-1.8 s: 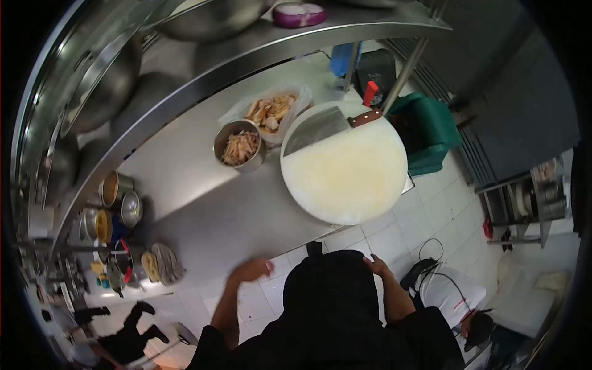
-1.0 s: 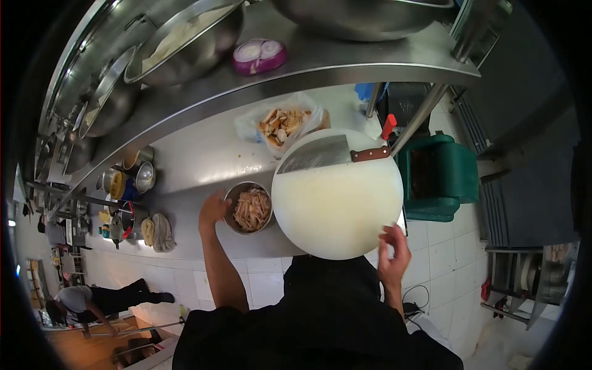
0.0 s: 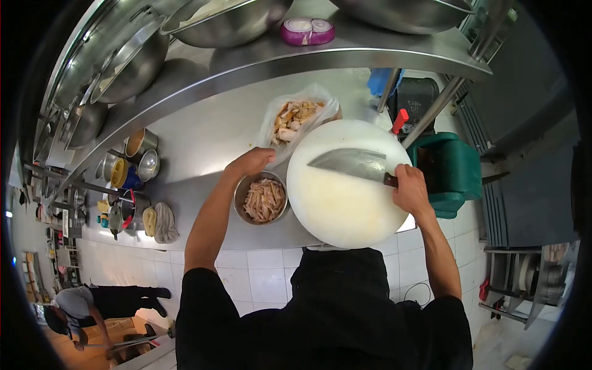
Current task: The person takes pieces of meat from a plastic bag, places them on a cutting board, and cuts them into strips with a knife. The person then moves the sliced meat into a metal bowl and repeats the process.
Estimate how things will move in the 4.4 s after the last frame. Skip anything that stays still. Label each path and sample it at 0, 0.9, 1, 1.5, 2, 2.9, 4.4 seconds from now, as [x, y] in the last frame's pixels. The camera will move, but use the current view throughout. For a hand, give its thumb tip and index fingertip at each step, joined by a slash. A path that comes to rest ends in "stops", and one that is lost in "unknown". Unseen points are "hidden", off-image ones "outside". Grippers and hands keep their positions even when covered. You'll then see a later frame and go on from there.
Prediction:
large wooden-handled knife: [363, 166] [372, 194] [374, 196] [387, 205] [377, 218] [400, 191] [348, 178]
rectangular piece of meat: hidden hidden hidden hidden [300, 109] [342, 169] [337, 184]
left hand: [271, 160]/[270, 160] [300, 114]/[306, 112] [293, 121]/[296, 121] [310, 110]/[312, 110] [287, 107]/[283, 103] [334, 155]/[344, 159] [326, 194]/[329, 183]
right hand: [398, 186]/[398, 175] [407, 226]/[411, 215] [407, 229]/[411, 219] [406, 246]/[407, 226] [401, 250]/[393, 238] [421, 219]/[418, 209] [365, 203]/[368, 197]

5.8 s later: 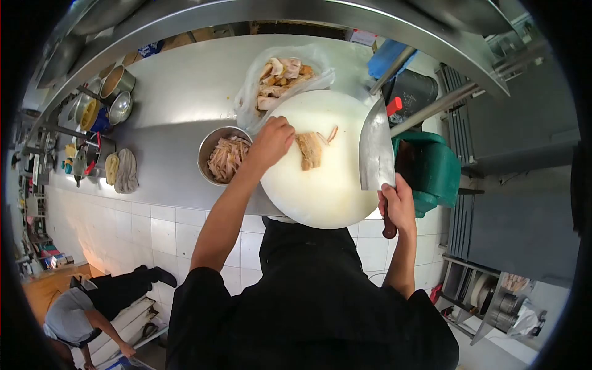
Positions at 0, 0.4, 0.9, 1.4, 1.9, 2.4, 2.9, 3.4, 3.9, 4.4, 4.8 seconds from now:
large wooden-handled knife: [378, 162] [382, 189] [386, 189] [360, 161] [343, 151] [331, 147] [349, 130] [350, 139] [334, 140] [328, 150] [331, 133]
rectangular piece of meat: [310, 150] [310, 150] [310, 150] [318, 166] [314, 164] stops
left hand: [288, 138]/[292, 129] [329, 140]/[330, 138] [300, 73]/[304, 61] [306, 173]/[306, 157] [301, 168]/[304, 162] [298, 168]/[301, 163] [296, 167]/[298, 162] [295, 168]/[297, 164] [297, 166]/[297, 164] [298, 165]/[300, 159] [294, 158]/[294, 153]
right hand: [385, 185]/[383, 187] [388, 212]/[386, 214] [386, 210]/[384, 206] [369, 191]/[373, 182] [361, 179]/[364, 171] [346, 180]/[353, 174] [362, 166]/[369, 160] [355, 158]/[359, 153] [349, 163]/[354, 159] [338, 162]/[344, 159] [346, 157]/[352, 152]

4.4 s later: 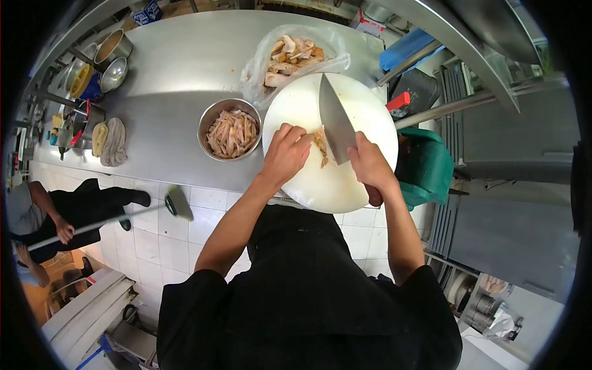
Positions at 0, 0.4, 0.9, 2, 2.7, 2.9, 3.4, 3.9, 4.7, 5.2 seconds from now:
large wooden-handled knife: [339, 134] [350, 117] [339, 117] [380, 165] [313, 151] [282, 146] [344, 161] [338, 168] [342, 177] [359, 174]
rectangular piece of meat: [320, 145] [323, 144] [323, 144] [344, 139] [302, 123] [240, 116] hidden hidden hidden hidden
irregular piece of browned meat: hidden hidden hidden hidden hidden hidden hidden hidden [291, 49] [332, 122]
left hand: [307, 146]/[311, 140] [303, 138]/[305, 134] [258, 142]/[258, 138] [321, 150]/[323, 133] [309, 128]/[293, 105] [249, 120]/[235, 101] [282, 71]/[290, 59] [284, 61]/[290, 48] [290, 57]/[295, 50] [323, 125]/[317, 115]
right hand: [349, 148]/[354, 145] [363, 143]/[368, 139] [347, 143]/[355, 141] [391, 187]/[389, 182] [318, 159]/[327, 158] [300, 153]/[309, 149] [351, 193]/[358, 180] [346, 197]/[350, 186] [350, 207]/[355, 195] [370, 201]/[369, 190]

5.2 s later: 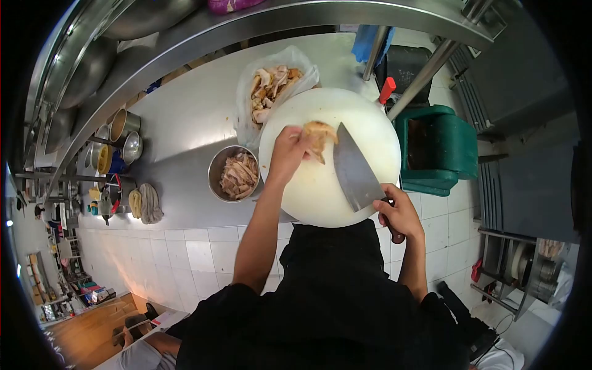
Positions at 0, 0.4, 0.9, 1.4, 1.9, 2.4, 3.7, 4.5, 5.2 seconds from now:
large wooden-handled knife: [359, 180] [375, 179] [375, 174] [358, 148] [349, 129] [343, 144] [342, 142] [340, 148] [318, 142]
irregular piece of browned meat: [318, 138] [314, 154] [320, 157] [331, 163] [328, 163] [327, 165] [322, 166] stops
left hand: [310, 144]/[303, 136] [299, 162]/[318, 149] [322, 180]/[311, 154] [317, 179]/[324, 168] [316, 180]/[320, 173] [312, 180]/[317, 172] [310, 174]/[312, 169] stops
right hand: [376, 204]/[374, 194] [388, 201]/[389, 193] [390, 197]/[389, 189] [377, 167]/[380, 159] [366, 164]/[370, 154] [363, 167]/[365, 157] [357, 158]/[362, 151] [356, 163]/[359, 155] [339, 165]/[346, 157]

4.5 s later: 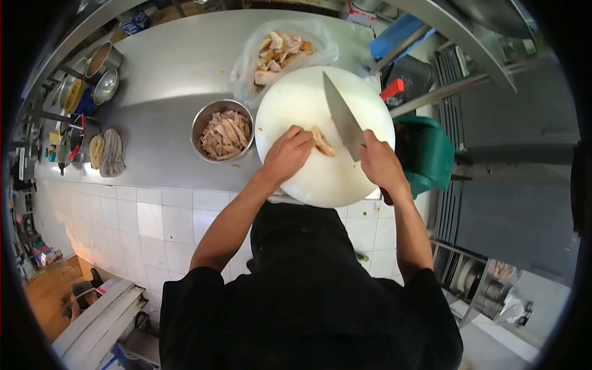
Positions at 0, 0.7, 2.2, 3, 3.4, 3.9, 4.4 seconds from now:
large wooden-handled knife: [349, 129] [335, 118] [381, 137] [390, 165] [361, 155] [273, 144] [361, 153]
irregular piece of browned meat: [322, 142] [322, 143] [357, 134] [355, 136] [359, 142] [232, 120] hidden
left hand: [308, 150]/[312, 145] [308, 148]/[314, 141] [310, 116]/[303, 100] [352, 132]/[347, 111] [362, 149]/[354, 124] [231, 124]/[218, 110] [273, 57]/[273, 47]
right hand: [361, 148]/[366, 141] [350, 146]/[358, 139] [381, 174]/[385, 161] [401, 185]/[402, 181] [366, 171]/[377, 174] [296, 152]/[308, 146] [372, 190]/[377, 174]

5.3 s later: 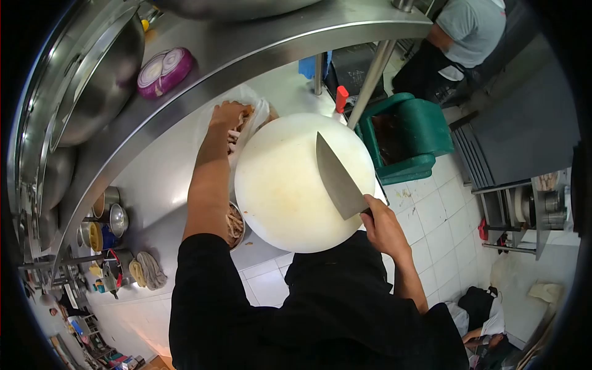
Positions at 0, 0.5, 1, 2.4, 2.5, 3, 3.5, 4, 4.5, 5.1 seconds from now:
large wooden-handled knife: [344, 190] [344, 188] [344, 186] [314, 147] [299, 159] [308, 168] [314, 166] [300, 134] [290, 155] [298, 143]
broad piece of golden-skinned meat: hidden [214, 124] [279, 175] [297, 188] [297, 188] [295, 190] [295, 193] [298, 189] [296, 186] [297, 184]
left hand: [237, 114]/[248, 110] [209, 129]/[213, 122] [280, 200]/[276, 185] [286, 204]/[284, 195] [286, 205]/[284, 196] [284, 202]/[282, 194] [281, 204]/[280, 195] [287, 203]/[288, 196] [286, 202]/[287, 194] [285, 196]/[284, 190]
right hand: [364, 215]/[366, 197] [368, 211]/[368, 193] [370, 207]/[368, 189] [342, 177]/[345, 167] [330, 188]/[332, 178] [330, 176]/[330, 168] [333, 174]/[338, 171] [327, 158]/[329, 147] [311, 169]/[317, 162] [322, 165]/[329, 159]

